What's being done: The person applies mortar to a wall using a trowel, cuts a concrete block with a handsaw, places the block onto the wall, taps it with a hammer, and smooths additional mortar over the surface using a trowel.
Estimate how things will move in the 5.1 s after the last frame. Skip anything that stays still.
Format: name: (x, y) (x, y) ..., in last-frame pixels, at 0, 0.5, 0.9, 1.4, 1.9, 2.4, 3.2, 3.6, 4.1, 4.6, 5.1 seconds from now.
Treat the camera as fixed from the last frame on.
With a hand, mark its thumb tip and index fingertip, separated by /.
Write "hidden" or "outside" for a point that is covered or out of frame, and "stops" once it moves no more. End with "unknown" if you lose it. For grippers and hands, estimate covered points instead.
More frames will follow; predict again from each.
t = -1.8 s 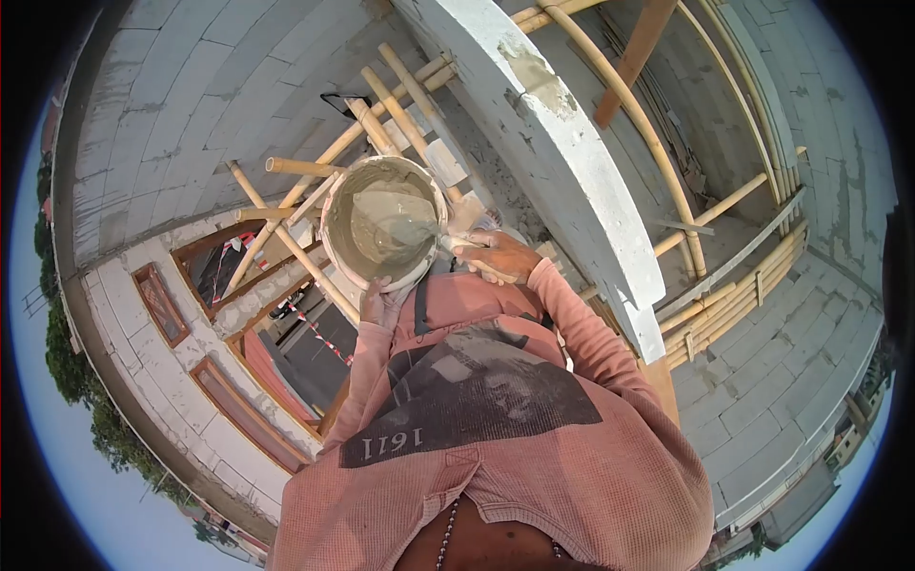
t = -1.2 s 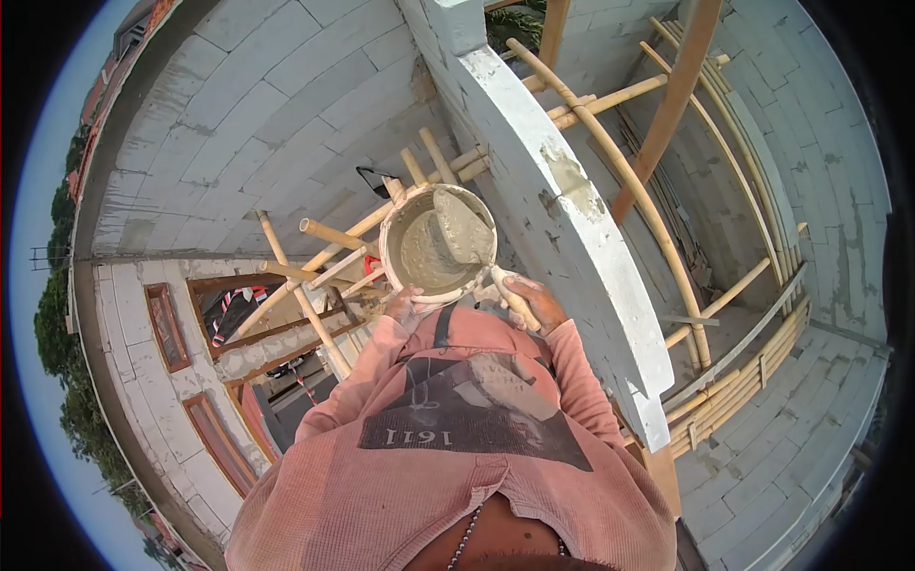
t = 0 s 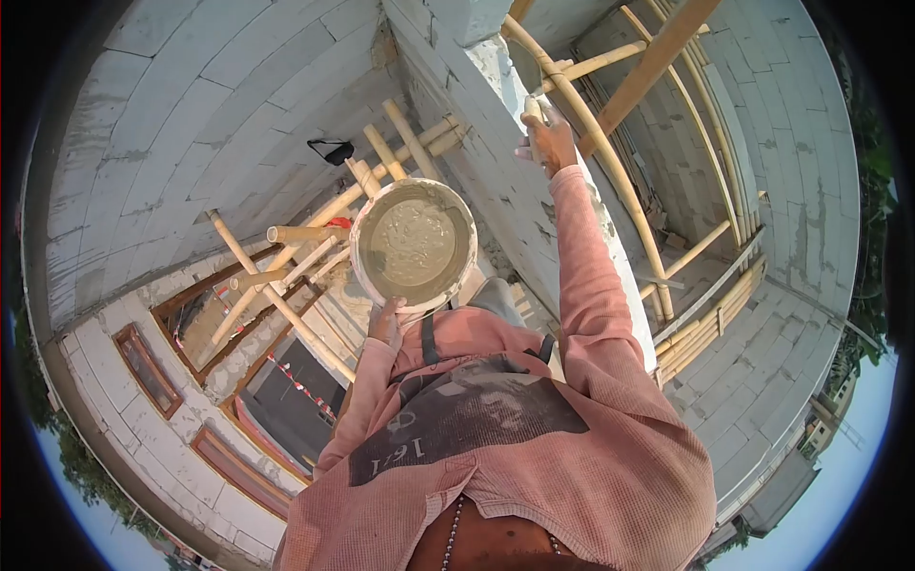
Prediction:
white mortar bucket: (413, 246) (410, 237) (423, 240) (452, 247) (447, 244) (451, 235) (442, 234) (446, 239) (465, 252) (451, 241) (423, 265)
wooden-handled trowel: (528, 89) (538, 118) (598, 192) (511, 272) (505, 271) (560, 252) (619, 257) (636, 296) (507, 264) (506, 280) (511, 121)
left hand: (400, 298)/(402, 291) (394, 289)/(399, 287) (404, 290)/(408, 289) (422, 291)/(422, 289) (421, 287)/(422, 286) (419, 277)/(422, 279) (413, 276)/(416, 277) (416, 283)/(420, 282) (429, 292)/(429, 290) (421, 284)/(421, 281) (400, 318)/(400, 308)
right hand: (524, 118)/(530, 110) (519, 145)/(533, 131) (569, 223)/(587, 206) (525, 316)/(528, 287) (529, 305)/(515, 295) (578, 290)/(559, 293) (597, 286)/(608, 274) (613, 315)/(624, 310) (507, 302)/(518, 280) (533, 303)/(517, 299) (501, 161)/(517, 144)

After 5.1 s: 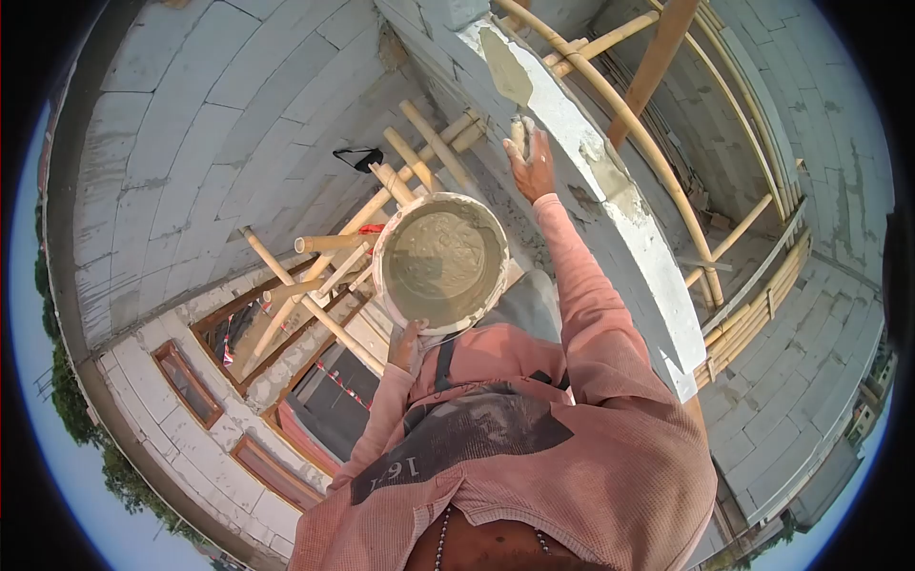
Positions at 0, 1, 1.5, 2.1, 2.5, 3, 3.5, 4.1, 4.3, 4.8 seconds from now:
white mortar bucket: (440, 263) (430, 274) (481, 264) (461, 251) (441, 257) (438, 259) (460, 258) (458, 248) (448, 249) (430, 245)
wooden-handled trowel: (515, 97) (523, 194) (513, 272) (567, 234) (546, 180) (584, 211) (531, 273) (543, 243) (558, 158) (554, 229)
left hand: (419, 320)/(420, 310) (416, 330)/(417, 324) (447, 315)/(443, 308) (432, 302)/(437, 302) (419, 310)/(425, 308) (414, 314)/(418, 311) (432, 309)/(436, 306) (430, 299)/(433, 296) (420, 302)/(422, 299) (413, 302)/(417, 298)
right hand: (510, 141)/(525, 121) (520, 232)/(531, 215) (515, 299)/(522, 288) (578, 268)/(558, 263) (542, 216)/(555, 198) (568, 245)/(584, 231) (545, 319)/(550, 309) (569, 269)/(540, 269) (540, 196)/(545, 181) (543, 262)/(557, 246)

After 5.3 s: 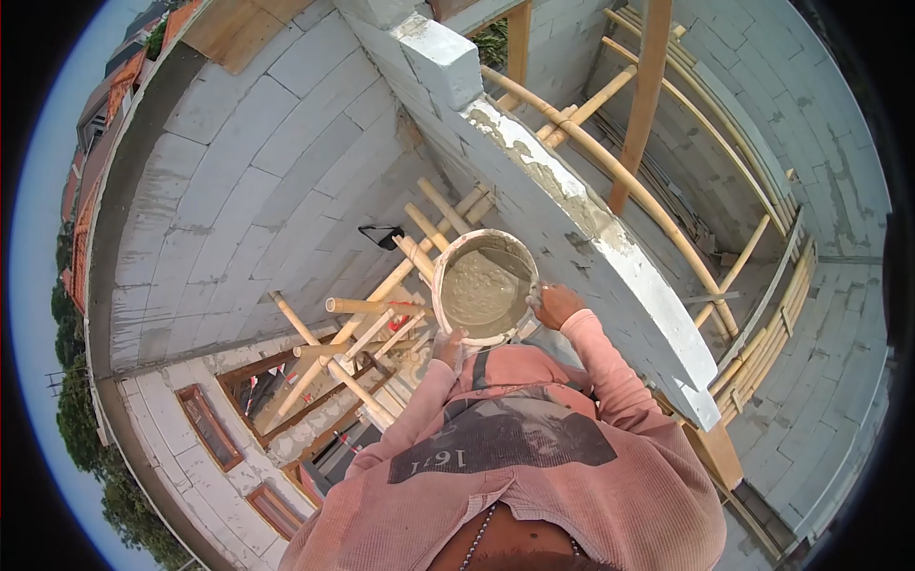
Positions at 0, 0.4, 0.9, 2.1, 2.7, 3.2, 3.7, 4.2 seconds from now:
white mortar bucket: (485, 287) (489, 284) (500, 287) (484, 269) (469, 265) (477, 270) (499, 283) (504, 298)
wooden-handled trowel: (523, 280) (552, 275) (530, 286) (608, 285) (615, 301) (583, 335) (539, 292) (535, 301)
left hand: (461, 329)/(464, 324) (466, 326)/(468, 319) (465, 325)/(467, 323) (448, 298)/(451, 299) (437, 295)/(440, 301) (446, 302)/(449, 307) (465, 316)/(469, 317) (466, 334)/(457, 323)
right hand: (530, 301)/(542, 291) (567, 314)/(574, 291) (537, 315)/(542, 306) (593, 313)/(592, 308) (598, 319)/(609, 315) (569, 359)/(581, 351) (540, 311)/(552, 302) (564, 310)/(555, 293)

